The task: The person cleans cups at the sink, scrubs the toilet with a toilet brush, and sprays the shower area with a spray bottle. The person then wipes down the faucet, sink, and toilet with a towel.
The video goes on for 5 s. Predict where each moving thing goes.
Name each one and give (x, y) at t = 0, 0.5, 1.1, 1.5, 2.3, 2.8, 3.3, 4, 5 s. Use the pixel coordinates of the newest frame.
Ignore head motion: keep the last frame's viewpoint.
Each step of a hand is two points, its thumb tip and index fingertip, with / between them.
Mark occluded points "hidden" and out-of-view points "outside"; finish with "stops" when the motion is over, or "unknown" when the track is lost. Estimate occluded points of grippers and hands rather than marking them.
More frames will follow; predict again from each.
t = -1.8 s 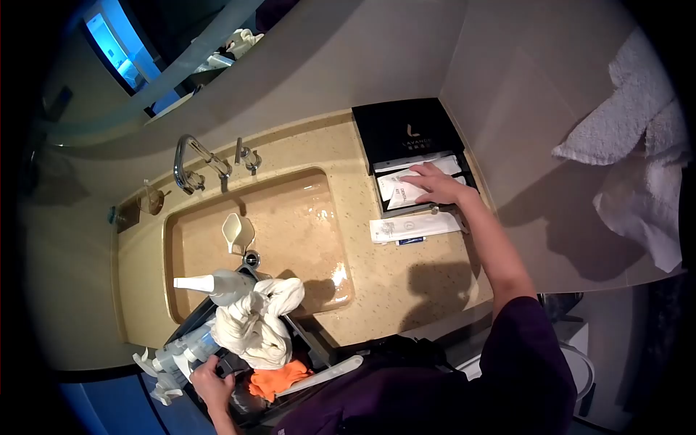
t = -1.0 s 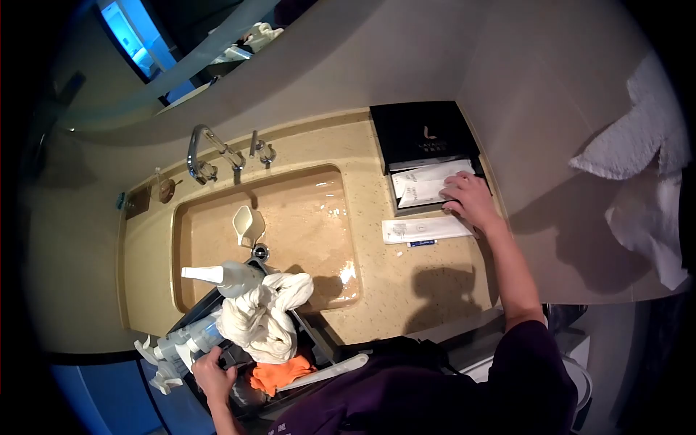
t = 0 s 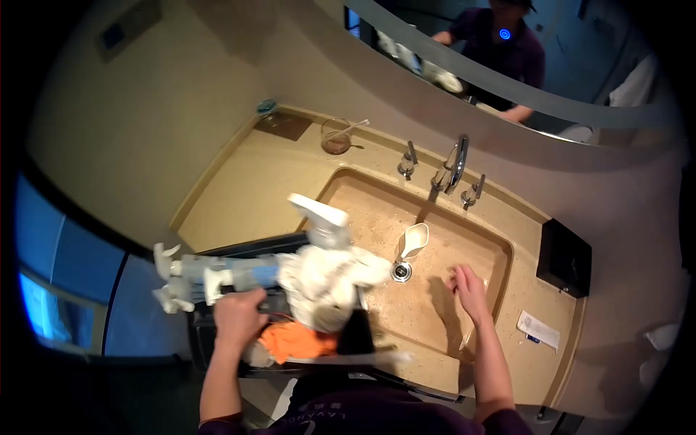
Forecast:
black cleaning caddy: (281, 310) (220, 220) (213, 219) stops
clear drinking glass: (335, 137) (335, 137) (335, 134) (333, 135) (375, 221) stops
white toothbrush: (347, 129) (347, 129) (347, 129) (351, 129) (367, 239) (352, 268) (378, 276) stops
spray bottle with blue label: (244, 276) (244, 276) (244, 276) (244, 276) (244, 276) (244, 276) (177, 198) (179, 174) (166, 183)
left hand: (263, 311)/(259, 301) (202, 201)/(196, 178) (353, 135)/(354, 111) (345, 142)/(347, 127) (377, 235)/(381, 234) (340, 266)/(332, 249) (164, 212)/(163, 205) (176, 162)/(176, 163) (130, 103)/(140, 119)
right hand: (457, 270)/(451, 271) (413, 155)/(406, 169) (406, 296)/(399, 294) (424, 300)/(418, 297) (434, 329)/(430, 329) (378, 302)/(377, 298) (354, 309)/(353, 308) (399, 320)/(396, 319) (373, 312)/(369, 305)

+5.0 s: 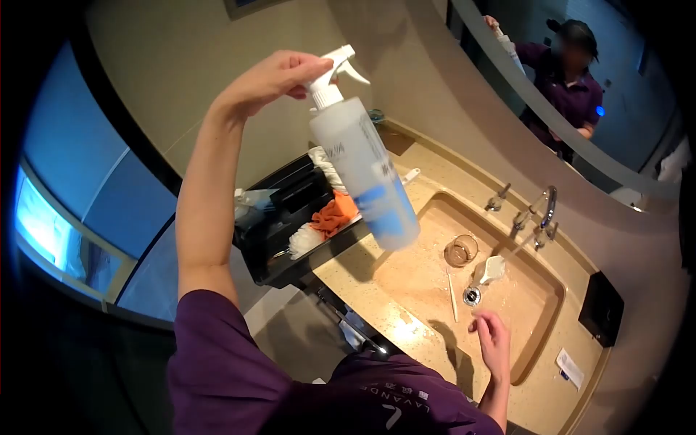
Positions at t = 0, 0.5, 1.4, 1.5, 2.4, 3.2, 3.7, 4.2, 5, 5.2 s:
white square mug: (490, 270) (490, 270) (490, 270) (490, 270) (490, 270) (491, 269) (502, 279) (526, 294) (547, 321) (548, 318)
spray bottle with blue label: (364, 163) (290, 134) (300, 144) stops
spray bottle with blue label: (252, 200) (252, 200) (249, 201) (249, 202) (285, 121) (536, 360) (533, 387) (527, 388) (522, 381) (519, 382)
left hand: (332, 63)/(326, 85) (280, 101)/(268, 108) (235, 208)/(231, 193) (239, 206)/(231, 189) (267, 77)/(249, 86) (485, 285)/(479, 285) (494, 300)/(491, 298) (513, 306)/(506, 311) (525, 332)/(518, 341) (528, 330)/(522, 339)
right hand: (480, 321)/(476, 315) (473, 333)/(468, 330) (457, 337)/(453, 335) (455, 336)/(451, 335) (471, 326)/(485, 300) (559, 349)/(569, 336) (541, 373)/(552, 363) (533, 371)/(546, 360) (534, 356)/(546, 348) (528, 357)/(542, 349)

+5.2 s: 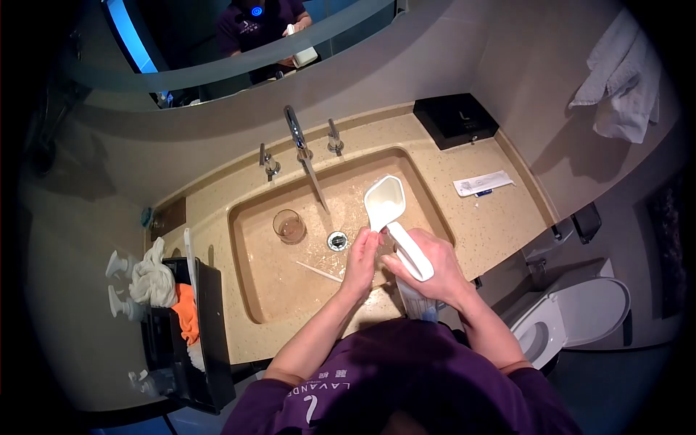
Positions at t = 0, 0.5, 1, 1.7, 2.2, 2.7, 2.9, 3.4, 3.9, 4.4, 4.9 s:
white toothbrush: (319, 271) (319, 271) (319, 271) (319, 271) (319, 271) (319, 271) (319, 271) (310, 266) (314, 249) (319, 259) (317, 250)
white square mug: (384, 201) (375, 200) (375, 202) (338, 217) (265, 270) (253, 283) (248, 287) (255, 273) (292, 248) (308, 246) (313, 243)
spray bottle with blue label: (415, 282) (422, 276) (419, 279) (378, 286) (155, 282) (144, 348) (133, 347) stops
left hand: (374, 233)/(381, 243) (371, 233)/(376, 239) (372, 235)/(376, 237) (331, 251)/(344, 249) (271, 297)/(280, 290) (261, 312)/(264, 306) (256, 315)/(263, 311) (256, 297)/(266, 298) (301, 273)/(300, 272) (312, 265)/(310, 264) (300, 247)/(300, 236)
right hand: (389, 262)/(396, 240) (394, 257)/(405, 239) (390, 261)/(398, 238) (349, 272)/(350, 253) (119, 218)/(128, 198) (136, 352)/(122, 335) (129, 298)/(120, 287) (332, 262)/(332, 257) (337, 255)/(323, 246) (325, 260)/(318, 257) (330, 250)/(326, 256)

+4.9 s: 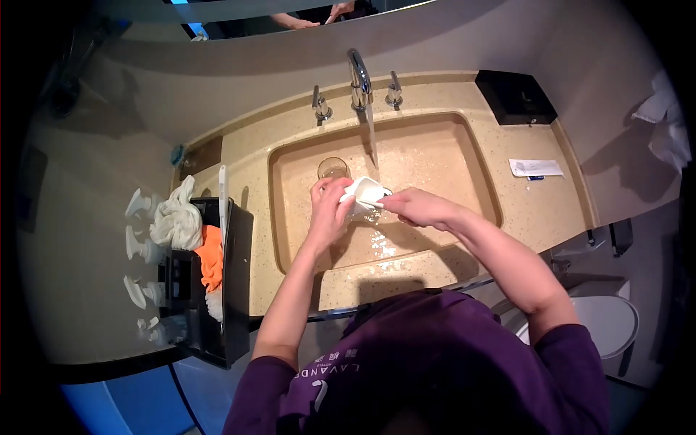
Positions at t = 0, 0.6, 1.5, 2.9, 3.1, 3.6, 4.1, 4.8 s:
white toothbrush: (372, 203) (389, 241) (373, 220) (386, 214) (374, 214) (372, 214) (370, 214) (386, 211)
white square mug: (365, 196) (363, 230) (361, 232) (365, 205) (364, 223) (367, 207) (368, 200) (368, 200)
left hand: (352, 198)/(353, 186) (362, 197)/(367, 207) (364, 200)/(366, 211) (346, 176)/(355, 187) (363, 186)/(365, 199) (353, 179)/(359, 189) (349, 173)/(353, 185) (351, 167)/(355, 182)
right hand: (385, 206)/(379, 211) (407, 236)/(403, 242) (397, 228)/(397, 225) (402, 226)/(408, 224) (400, 201)/(386, 192) (402, 215)/(406, 219) (390, 222)/(389, 221) (406, 219)/(411, 221)

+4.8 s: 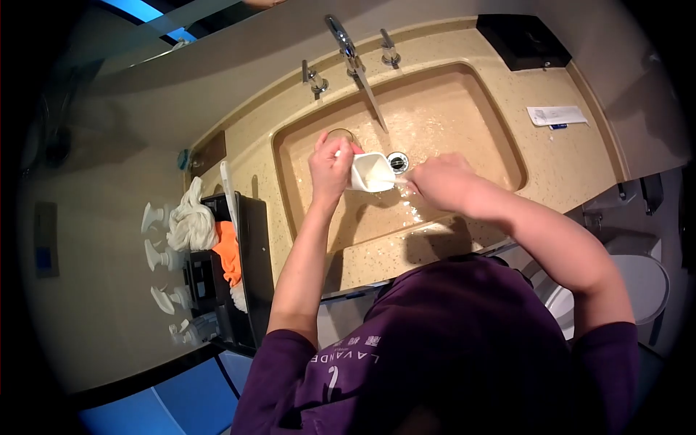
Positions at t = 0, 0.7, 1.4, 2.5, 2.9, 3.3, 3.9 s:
white toothbrush: (391, 181) (388, 178) (384, 176) (410, 171) (411, 196) (405, 163) (407, 175)
white square mug: (371, 172) (377, 180) (375, 193) (371, 196) (389, 189) (330, 185) (308, 159)
left hand: (346, 139)/(355, 154) (355, 143)/(367, 159) (377, 146)/(380, 166) (386, 149)/(381, 165) (388, 162)/(384, 169) (305, 181)/(316, 181) (314, 172)/(320, 175)
right hand: (415, 187)/(422, 189) (420, 183)/(423, 185) (409, 169)/(412, 168) (450, 170)/(434, 162) (415, 200)/(406, 210) (431, 171)/(430, 166) (430, 189)/(427, 182)

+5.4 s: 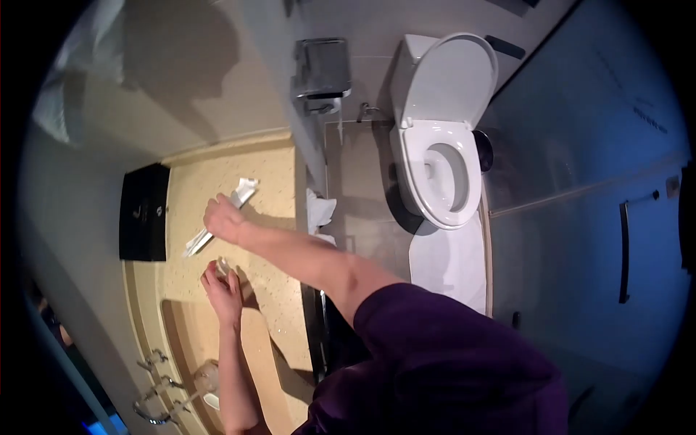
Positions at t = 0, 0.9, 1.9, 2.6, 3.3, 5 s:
white toothbrush: (202, 244) hidden (505, 145) hidden hidden hidden
white toothbrush wrapper: (224, 215) (424, 288) (480, 160) (480, 160) hidden hidden
white toilet seat: (443, 174) (443, 174) (443, 174) (436, 172) (462, 99) hidden
left hand: (228, 274)/(217, 265) (436, 286)/(430, 276) (503, 168)/(502, 164) (432, 235)/(429, 237) (386, 285)/(385, 286) outside
right hand: (217, 223)/(215, 221) (450, 289)/(438, 285) (506, 157)/(504, 157) (468, 209)/(473, 214) (512, 86)/(506, 89) (409, 298)/(410, 295)

